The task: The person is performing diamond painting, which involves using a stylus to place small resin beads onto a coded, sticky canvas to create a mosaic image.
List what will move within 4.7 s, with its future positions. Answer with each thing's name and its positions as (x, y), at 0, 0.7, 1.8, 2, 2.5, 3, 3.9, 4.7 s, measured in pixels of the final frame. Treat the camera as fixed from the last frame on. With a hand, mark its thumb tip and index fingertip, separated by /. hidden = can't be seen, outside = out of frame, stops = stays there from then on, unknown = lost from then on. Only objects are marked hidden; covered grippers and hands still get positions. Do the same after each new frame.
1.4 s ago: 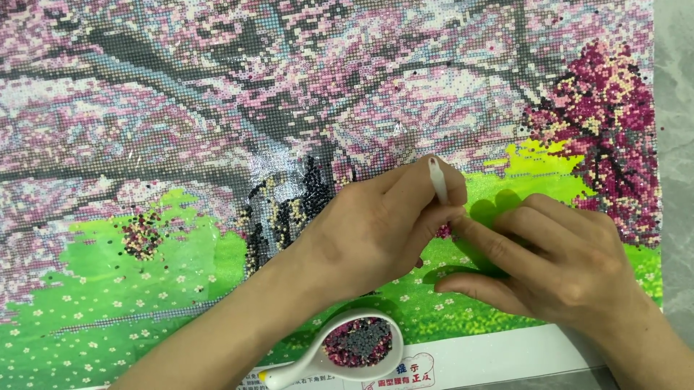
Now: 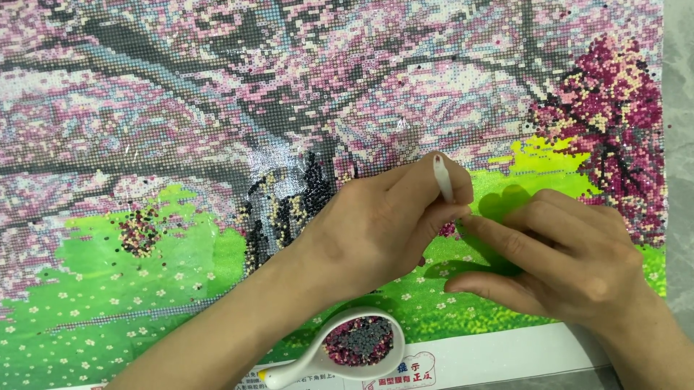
white diamond painting stylus: (444, 181) (439, 175) (442, 179) (443, 179) (434, 172) (430, 166) stops
left hand: (455, 207)/(455, 200) (452, 205)/(451, 199) (455, 206)/(454, 198) (454, 205)/(453, 199) (450, 201)/(450, 192) stops

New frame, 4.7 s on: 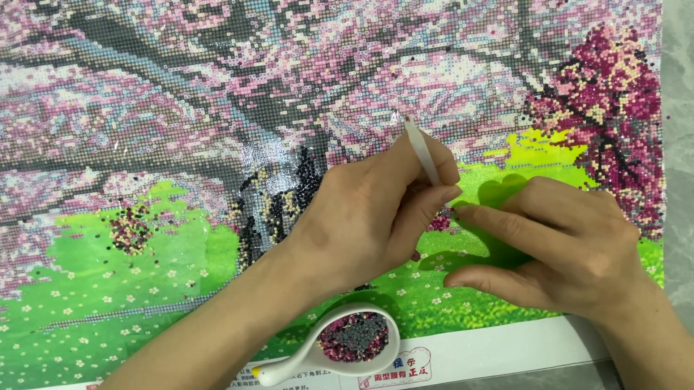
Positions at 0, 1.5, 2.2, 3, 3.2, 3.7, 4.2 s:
white diamond painting stylus: (425, 158) (437, 164) (444, 168) stops
left hand: (445, 191)/(443, 180) (456, 196)/(455, 186) (458, 197)/(454, 188) (453, 198)/(447, 190) (451, 200)/(450, 188) stops
right hand: (449, 283)/(464, 211) (453, 278)/(472, 210) (450, 284)/(465, 218) (447, 284)/(462, 221) (446, 283)/(461, 222) (445, 291)/(456, 225) (449, 283)/(464, 219)

